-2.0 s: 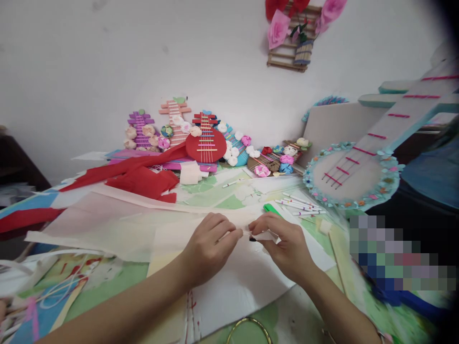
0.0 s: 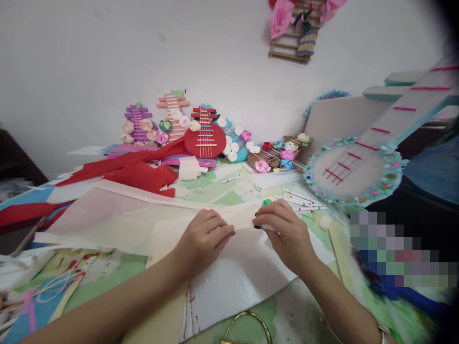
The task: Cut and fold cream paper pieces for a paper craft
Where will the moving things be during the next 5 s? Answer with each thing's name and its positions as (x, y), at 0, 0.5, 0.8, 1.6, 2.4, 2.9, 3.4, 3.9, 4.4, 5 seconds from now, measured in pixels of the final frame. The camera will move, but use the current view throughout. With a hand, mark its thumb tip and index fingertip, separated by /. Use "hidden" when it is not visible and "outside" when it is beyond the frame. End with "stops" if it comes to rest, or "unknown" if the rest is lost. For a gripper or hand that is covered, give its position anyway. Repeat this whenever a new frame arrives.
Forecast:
long cream crepe paper sheet: (148, 226) (150, 225) (149, 226) (150, 227) (138, 225) (139, 229) (143, 230) stops
green utility knife: (268, 203) (268, 203) (268, 203) (268, 203) (268, 203) (280, 216) (284, 199) (249, 240) (254, 225) (282, 207)
left hand: (231, 231)/(235, 232) (226, 229)/(231, 232) (224, 227)/(229, 227) (223, 233)/(226, 238) (205, 235)/(206, 212) (221, 233)/(232, 231) (231, 223)/(238, 215) (241, 229)/(245, 225) (238, 246)/(239, 228) (239, 255)/(250, 240)
right hand: (265, 218)/(253, 226) (265, 218)/(255, 223) (257, 227)/(251, 225) (261, 228)/(252, 226) (285, 238)/(264, 234) (286, 226)/(285, 222) (276, 207)/(270, 201) (262, 228)/(245, 223) (240, 237)/(239, 221) (268, 211)/(266, 205)

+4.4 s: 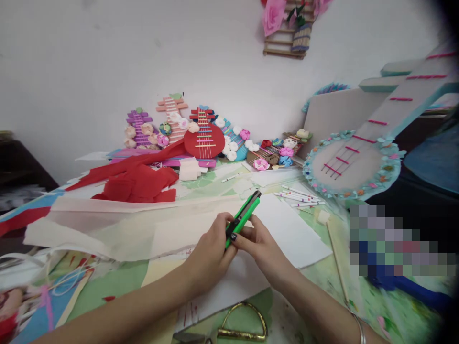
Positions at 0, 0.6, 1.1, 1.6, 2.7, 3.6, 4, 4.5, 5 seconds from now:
green utility knife: (242, 219) (270, 202) (280, 202) (273, 213) (274, 228) (273, 235) (272, 230) (270, 234) (275, 240)
left hand: (234, 241)/(235, 224) (236, 249)/(246, 235) (233, 229)/(238, 235) (229, 225)/(239, 229) (229, 226)/(241, 228) (230, 229)/(242, 230) (230, 226)/(243, 225) stops
right hand: (234, 232)/(235, 217) (262, 207)/(261, 201) (282, 189)/(275, 209) (281, 222)/(281, 215) (289, 229)/(279, 224) (292, 237)/(271, 228) (289, 233)/(270, 226) (282, 238)/(263, 229) (288, 245)/(270, 234)

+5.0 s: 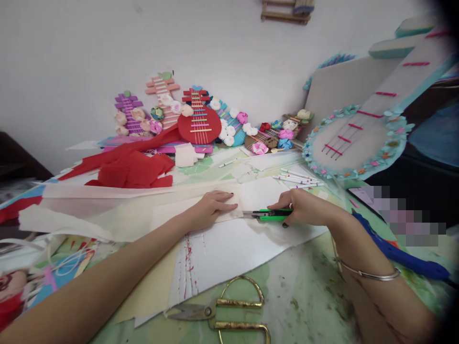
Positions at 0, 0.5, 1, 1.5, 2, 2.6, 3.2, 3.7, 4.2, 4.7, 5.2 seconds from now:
green utility knife: (271, 215) (269, 211) (267, 216) (266, 214) (264, 212) (260, 215) (260, 217) (263, 219) (265, 220) (258, 215) (252, 217)
right hand: (286, 223)/(268, 214) (282, 219)/(262, 209) (281, 225)/(263, 218) (279, 224)/(262, 215) (278, 217)/(259, 211) (273, 221)/(256, 217) (274, 226)/(258, 219) (276, 228)/(261, 224) (282, 231)/(265, 227) (272, 219)/(254, 217) (266, 222)/(247, 218)

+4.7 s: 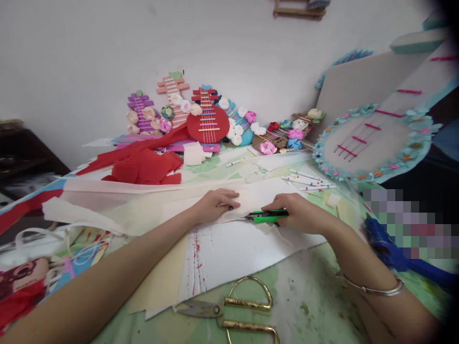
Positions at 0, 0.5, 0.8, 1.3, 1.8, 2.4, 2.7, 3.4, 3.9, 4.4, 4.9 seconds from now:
right hand: (282, 221)/(263, 217) (275, 223)/(255, 218) (276, 225)/(262, 225) (275, 225)/(261, 224) (279, 226)/(265, 224) (279, 230)/(267, 229) (282, 232)/(270, 230) (270, 225)/(258, 226) (278, 229)/(263, 228) (273, 227)/(260, 228) (273, 230)/(262, 230)

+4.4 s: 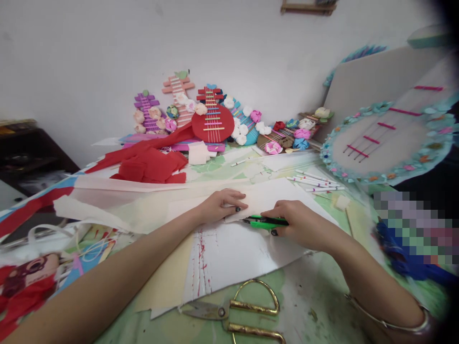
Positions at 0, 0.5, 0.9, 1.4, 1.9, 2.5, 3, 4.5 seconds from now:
left hand: (238, 209)/(248, 207) (236, 236)/(252, 214) (234, 220)/(249, 211) (233, 232)/(250, 211) (233, 237)/(250, 211) (233, 212)/(249, 205) (230, 210)/(247, 208) (229, 206)/(243, 200)
right hand: (279, 229)/(266, 230) (280, 232)/(268, 231) (287, 224)/(271, 219) (283, 232)/(270, 224) (287, 236)/(276, 228) (286, 233)/(273, 225) (285, 237)/(275, 229) (283, 223)/(264, 216)

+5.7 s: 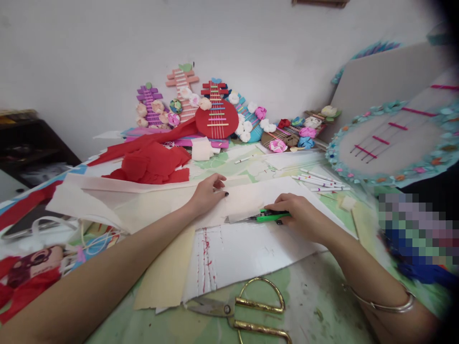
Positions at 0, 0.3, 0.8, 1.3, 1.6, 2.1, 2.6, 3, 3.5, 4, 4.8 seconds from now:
green utility knife: (268, 216) (270, 215) (270, 216) (270, 216) (269, 218) (271, 221) (269, 220) (267, 223) (267, 227) (313, 218) (325, 228)
gold-handled scissors: (242, 312) (242, 312) (242, 312) (242, 312) (242, 312) (242, 312) (242, 312) (242, 312) (242, 312) (242, 312) (265, 265)
left hand: (227, 192)/(227, 182) (224, 191)/(229, 186) (234, 202)/(236, 192) (230, 200)/(234, 194) (229, 201)/(235, 194) (228, 201)/(235, 193) (230, 206)/(238, 210) (236, 210)/(238, 209) (236, 210)/(238, 210) (236, 210)/(237, 209) (232, 205)/(237, 204)
right hand: (287, 219)/(263, 212) (286, 218)/(263, 211) (287, 219)/(263, 213) (285, 220)/(264, 214) (284, 224)/(271, 225) (289, 228)/(278, 230) (286, 226)/(270, 226) (284, 230)/(269, 231) (288, 236)/(268, 236) (330, 228)/(312, 215) unknown

